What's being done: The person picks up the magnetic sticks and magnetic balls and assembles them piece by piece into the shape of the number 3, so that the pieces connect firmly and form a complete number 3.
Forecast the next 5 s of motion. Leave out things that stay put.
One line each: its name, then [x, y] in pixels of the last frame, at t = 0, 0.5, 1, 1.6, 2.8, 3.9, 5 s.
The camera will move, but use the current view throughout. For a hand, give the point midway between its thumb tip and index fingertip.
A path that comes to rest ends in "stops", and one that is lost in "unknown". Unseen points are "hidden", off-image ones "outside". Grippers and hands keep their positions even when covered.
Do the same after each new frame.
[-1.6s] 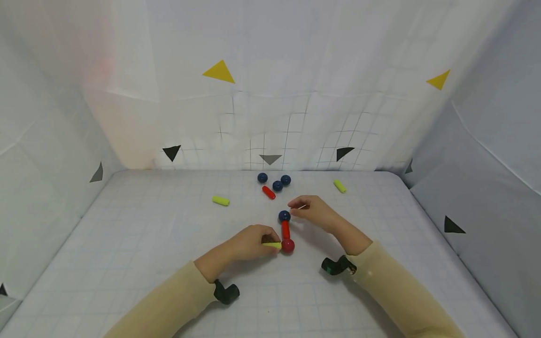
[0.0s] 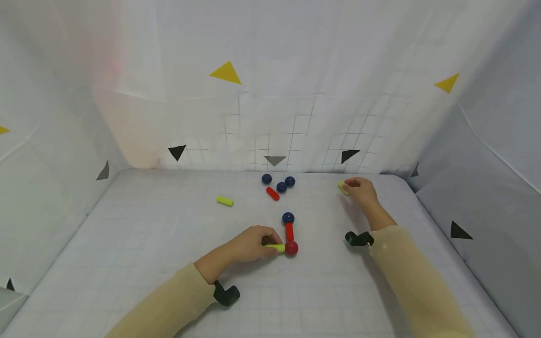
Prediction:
yellow-green magnetic stick: [343, 189] [344, 187] [343, 187] [327, 187] [287, 198] [280, 204] [281, 205]
right hand: [350, 184] [350, 188] [349, 188] [335, 189] [295, 200] [288, 204] [302, 213]

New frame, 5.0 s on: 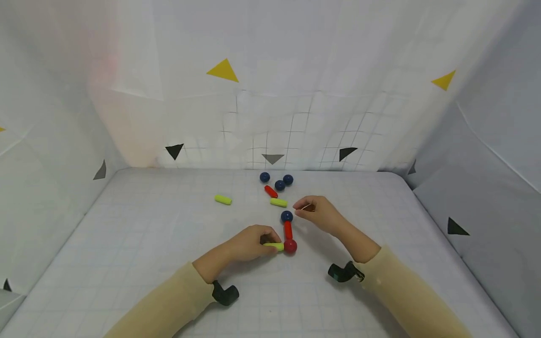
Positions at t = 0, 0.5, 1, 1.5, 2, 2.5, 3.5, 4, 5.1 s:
magnetic stick and ball assembly: [288, 232] [288, 232] [290, 234] [289, 235] [289, 237] [289, 240] stops
left hand: [285, 248] [285, 248] [285, 250] [284, 240] [283, 211] [284, 199] [287, 204] stops
right hand: [300, 211] [300, 226] [297, 230] [296, 231] [296, 234] [295, 237] stops

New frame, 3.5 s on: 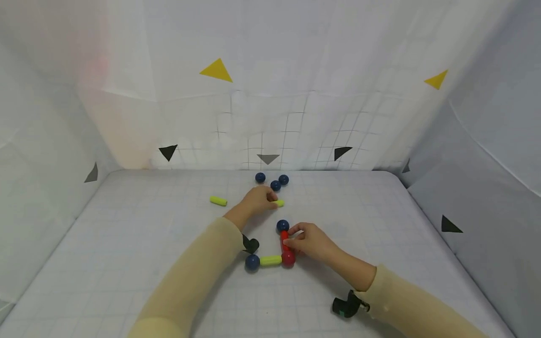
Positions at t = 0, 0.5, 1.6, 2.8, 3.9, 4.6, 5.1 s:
yellow-green magnetic stick: [277, 203] [277, 203] [274, 208] [278, 211] [279, 212] stops

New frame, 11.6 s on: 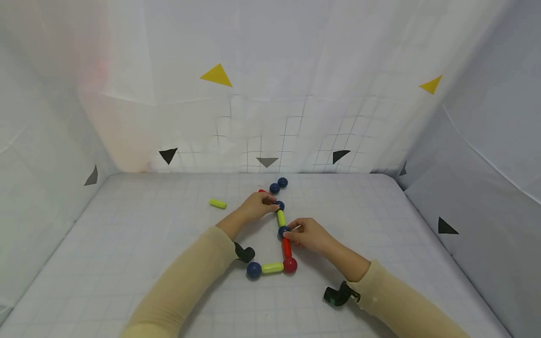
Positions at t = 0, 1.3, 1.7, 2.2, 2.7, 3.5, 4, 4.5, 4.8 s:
yellow-green magnetic stick: [218, 204] hidden [221, 204] [221, 204] [223, 206] [224, 207] [226, 206] [235, 205] [244, 205]
left hand: [283, 204] [235, 198] [227, 199] [226, 205] [228, 207] [229, 208] [231, 206] [240, 206] [249, 206]
right hand: [291, 233] [291, 234] [291, 234] [291, 234] [293, 234] [300, 218] [295, 203] [287, 202] [286, 203]

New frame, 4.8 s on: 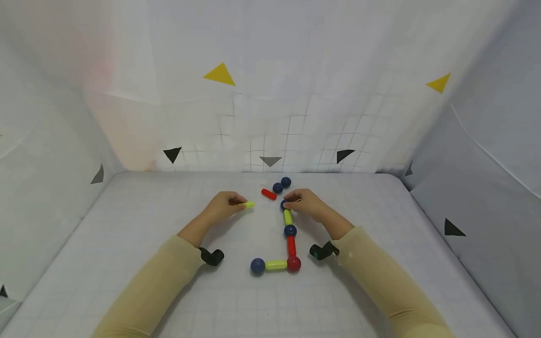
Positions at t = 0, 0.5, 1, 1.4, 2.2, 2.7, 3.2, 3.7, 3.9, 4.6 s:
yellow-green magnetic stick: [247, 205] [262, 205] [272, 205] stops
left hand: [252, 205] [267, 205] [276, 205] [277, 204] [276, 205] [276, 205] [275, 201] [274, 189] [277, 185] [285, 186]

